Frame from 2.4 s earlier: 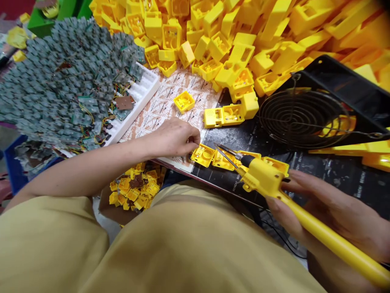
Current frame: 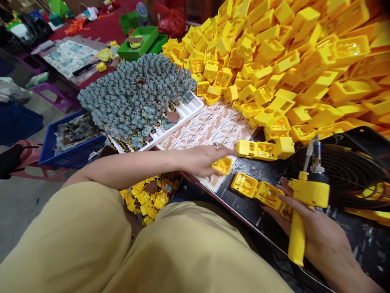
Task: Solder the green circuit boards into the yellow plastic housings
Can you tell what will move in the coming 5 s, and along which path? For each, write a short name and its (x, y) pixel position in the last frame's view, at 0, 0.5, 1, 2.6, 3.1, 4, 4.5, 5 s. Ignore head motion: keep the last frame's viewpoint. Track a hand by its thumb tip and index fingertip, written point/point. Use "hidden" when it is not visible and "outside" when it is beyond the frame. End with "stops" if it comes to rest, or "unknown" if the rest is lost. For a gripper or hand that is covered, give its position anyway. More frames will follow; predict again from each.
yellow soldering gun: hidden hidden (247, 159) (315, 212) (294, 209) (260, 206) (291, 213) (284, 210)
yellow plastic housing: (222, 166) (226, 176) stops
green circuit board: hidden hidden (204, 149) (198, 164) (210, 172) hidden hidden (206, 170)
left hand: (219, 167)/(234, 147) (171, 101)/(167, 104) (203, 145)/(207, 141) (205, 156)/(202, 157) (217, 162)/(215, 164) (220, 166)/(216, 168) (220, 166)/(215, 168) (216, 162)/(213, 162)

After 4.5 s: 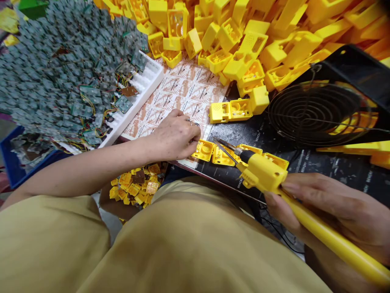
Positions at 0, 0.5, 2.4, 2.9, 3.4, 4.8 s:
yellow soldering gun: (264, 173) (257, 171) hidden (242, 134) (251, 128) (284, 179)
left hand: (194, 141)/(191, 144) (189, 138)/(187, 139) (134, 97)/(132, 101) (132, 88)/(127, 95) (158, 73)/(169, 84) (212, 139)/(209, 142)
right hand: (263, 191)/(271, 190) (260, 182)/(268, 163) unknown

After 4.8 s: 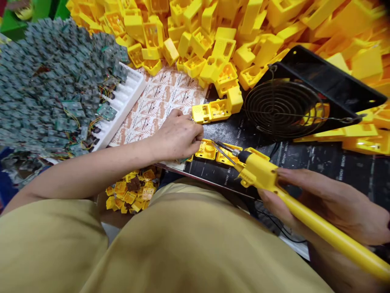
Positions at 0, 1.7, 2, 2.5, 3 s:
yellow soldering gun: (259, 173) (255, 176) (250, 173) (274, 173) (311, 160)
left hand: (196, 140)/(194, 144) (196, 148)/(192, 151) (197, 148)/(192, 151) (197, 147)/(193, 150) (194, 133)/(195, 132)
right hand: (261, 187)/(272, 171) (260, 193)/(267, 186) (262, 192)/(267, 189) (270, 190)/(284, 181) (270, 192)/(274, 174)

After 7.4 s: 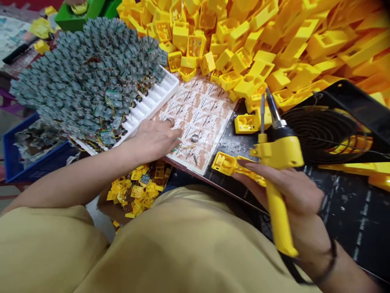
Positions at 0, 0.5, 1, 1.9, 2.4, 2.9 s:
yellow soldering gun: (280, 153) hidden hidden (284, 197) (277, 200) (287, 193)
left hand: (177, 139)/(175, 136) (190, 150)/(188, 153) (212, 158)/(209, 160) (214, 158)/(211, 161) (212, 160)/(209, 163) (215, 153)/(212, 155)

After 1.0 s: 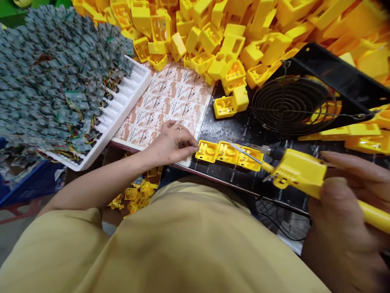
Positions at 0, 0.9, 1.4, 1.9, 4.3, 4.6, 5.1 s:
yellow soldering gun: hidden (260, 177) (254, 181) (264, 172) (253, 172) (245, 172) (255, 172)

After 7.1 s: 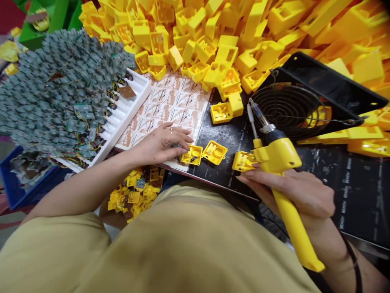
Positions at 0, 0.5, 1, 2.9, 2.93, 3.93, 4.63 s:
yellow soldering gun: (278, 156) (272, 169) (266, 183) (274, 177) (273, 176) (263, 179) (293, 157)
left hand: (185, 151)/(188, 151) (198, 142)/(198, 145) (203, 148)/(201, 151) (206, 141)/(205, 144) stops

